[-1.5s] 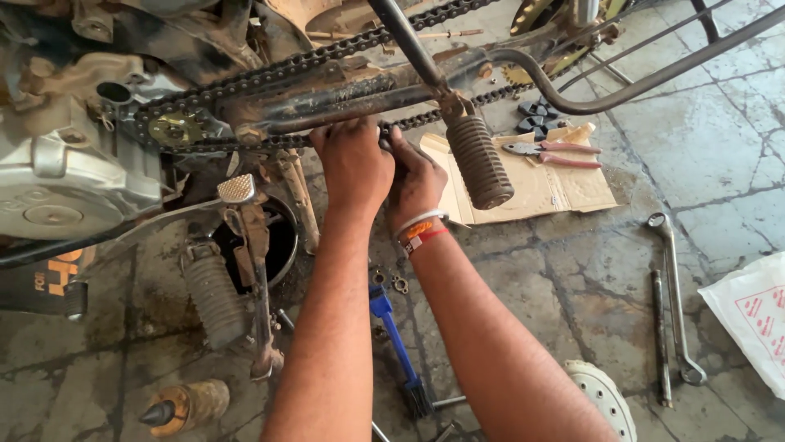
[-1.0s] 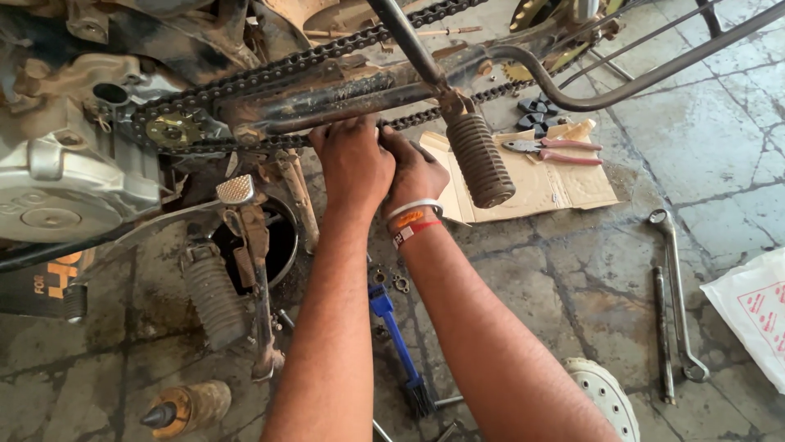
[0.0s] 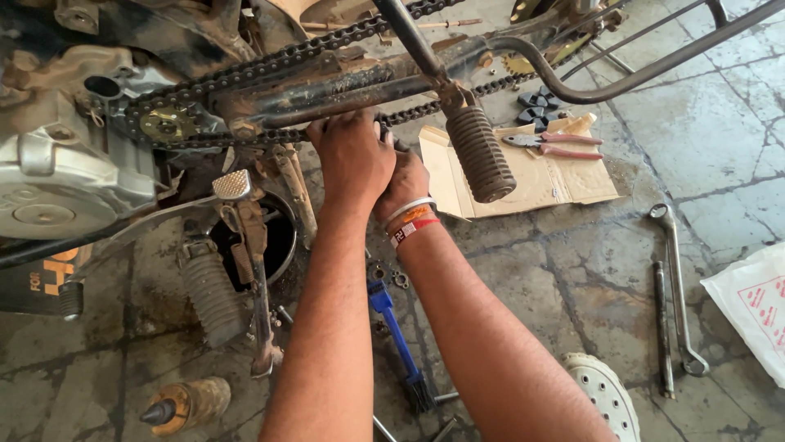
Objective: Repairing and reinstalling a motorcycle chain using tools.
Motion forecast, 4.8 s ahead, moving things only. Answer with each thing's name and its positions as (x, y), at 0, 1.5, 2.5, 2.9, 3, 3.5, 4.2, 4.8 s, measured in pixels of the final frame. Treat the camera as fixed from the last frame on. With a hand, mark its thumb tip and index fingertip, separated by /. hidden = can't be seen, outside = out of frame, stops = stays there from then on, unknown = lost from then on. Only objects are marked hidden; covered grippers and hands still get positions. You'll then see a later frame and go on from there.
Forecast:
left hand: (386, 134)/(375, 113) (386, 129)/(379, 111) (379, 128)/(378, 111) (380, 130)/(377, 115) (379, 129)/(377, 114) (382, 122)/(378, 121) (385, 119)/(368, 112) (366, 131)/(369, 109)
right hand: (389, 138)/(379, 132) (395, 131)/(397, 128) (398, 125)/(394, 127) (397, 125)/(396, 126) (397, 124)/(396, 125) (393, 124)/(391, 124) (390, 118)/(383, 108) (394, 121)/(388, 109)

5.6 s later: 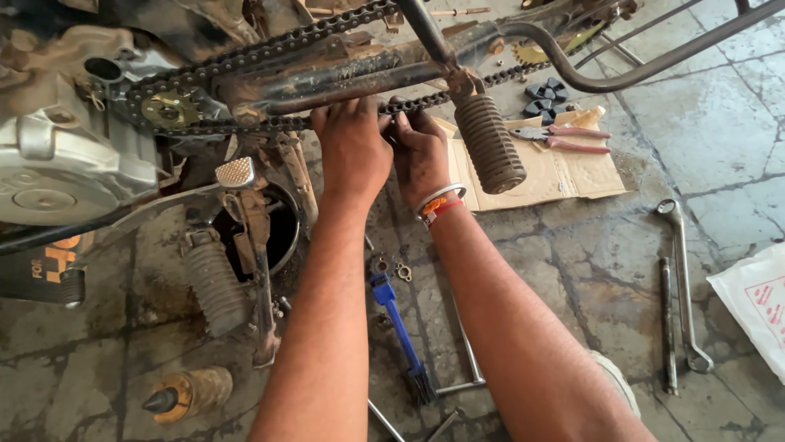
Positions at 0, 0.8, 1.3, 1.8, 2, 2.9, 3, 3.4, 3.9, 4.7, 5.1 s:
left hand: (382, 120)/(378, 105) (382, 117)/(375, 104) (399, 122)/(379, 104) (391, 110)/(378, 105) (397, 116)/(378, 107) (394, 118)/(382, 110) (393, 118)/(382, 112) (396, 121)/(386, 109) (396, 115)/(381, 98) (390, 114)/(385, 99) (387, 114)/(385, 95)
right hand: (399, 116)/(393, 99) (396, 119)/(393, 105) (382, 129)/(393, 99) (393, 131)/(397, 104) (392, 133)/(398, 105) (395, 129)/(398, 109) (399, 134)/(398, 115) (394, 126)/(398, 101) (389, 131)/(400, 103) (558, 145)/(575, 117) (544, 153)/(568, 134)

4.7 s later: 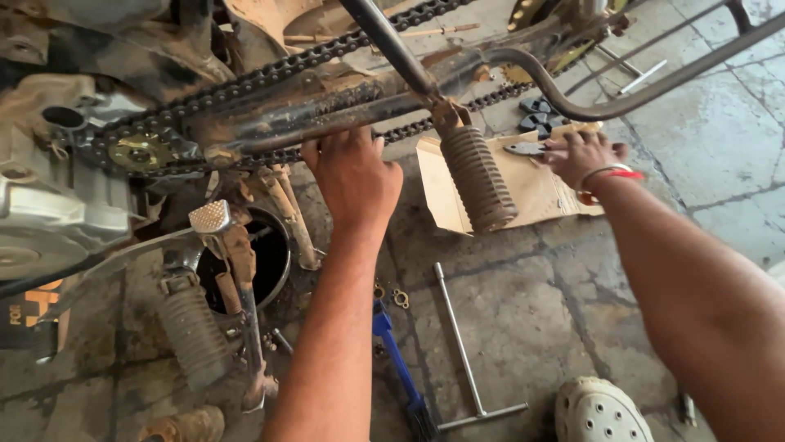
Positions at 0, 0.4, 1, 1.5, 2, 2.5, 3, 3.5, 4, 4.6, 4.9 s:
red-handled pliers: (548, 150) (548, 157) (452, 191) (399, 200) (397, 188) (399, 184) (397, 182) (401, 178) stops
left hand: (378, 144)/(372, 130) (375, 144)/(372, 125) (378, 150)/(374, 128) (376, 156)/(374, 134) (379, 164)/(373, 131) (375, 160)/(373, 129) (377, 160)/(372, 141) stops
right hand: (554, 160)/(570, 131) (540, 169)/(564, 149) (452, 202)/(452, 207) (381, 230)/(389, 196) (379, 216)/(399, 168) (385, 215)/(401, 167) (379, 205)/(394, 162) (381, 197)/(392, 161) (371, 194)/(382, 160) (372, 197)/(383, 160) (370, 194)/(385, 167)

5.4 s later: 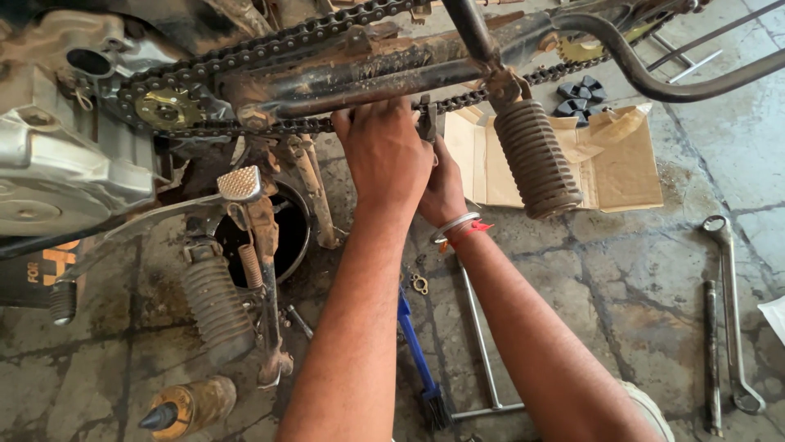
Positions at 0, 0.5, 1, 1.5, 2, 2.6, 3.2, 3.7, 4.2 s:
red-handled pliers: (432, 150) (432, 150) (434, 152) (430, 153) (412, 146) (411, 140) stops
right hand: (393, 175)/(412, 129) (399, 167)/(415, 139) (429, 159)/(425, 143) (407, 170)/(415, 138) (376, 181)/(402, 137) (377, 172)/(405, 127) (389, 160)/(394, 132) (386, 164)/(394, 147) (394, 149)/(396, 126)

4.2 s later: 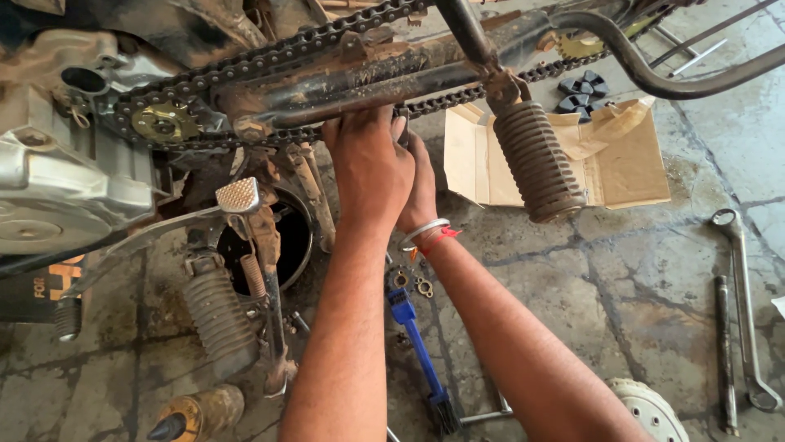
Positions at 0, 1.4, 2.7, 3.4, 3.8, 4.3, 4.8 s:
red-handled pliers: (404, 142) (400, 141) (416, 158) (417, 153) (421, 150) (422, 151) (423, 142)
left hand: (393, 129)/(394, 101) (391, 128)/(391, 101) (398, 117)/(393, 99) (398, 119)/(400, 100) (401, 117)/(399, 102) (408, 112)/(385, 97) (404, 123)/(388, 102)
right hand: (388, 153)/(389, 130) (377, 169)/(394, 139) (397, 165)/(401, 127) (388, 158)/(394, 130) (386, 154)/(397, 126) (389, 159)/(397, 131) (396, 153)/(399, 143)

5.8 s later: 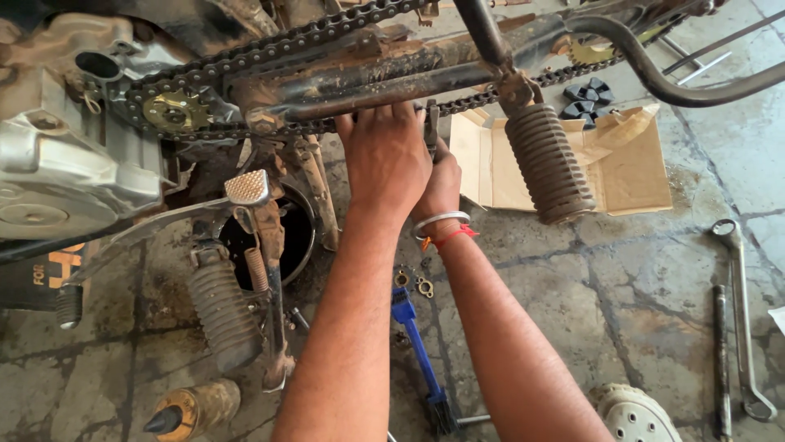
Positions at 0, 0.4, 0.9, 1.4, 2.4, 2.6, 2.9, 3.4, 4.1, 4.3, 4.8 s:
red-handled pliers: (433, 145) (434, 181) (442, 177) (453, 184) (418, 219) (409, 217) (422, 173) (424, 151) stops
left hand: (420, 114)/(401, 97) (404, 130)/(401, 95) (407, 141)/(410, 92) (419, 128)/(413, 99) (408, 130)/(405, 108) (405, 135)/(406, 106) (408, 138)/(405, 92) (412, 140)/(416, 103) (406, 144)/(417, 102) (407, 144)/(415, 104) (412, 137)/(418, 104)
right hand: (412, 143)/(417, 133) (409, 186)/(413, 165) (422, 170)/(430, 165) (429, 166)/(432, 162) (406, 211)/(398, 216) (398, 211)/(395, 201) (395, 193)/(410, 155) (391, 178)/(413, 136) (421, 150)/(413, 131) (388, 172)/(414, 133) (432, 133)/(408, 127)

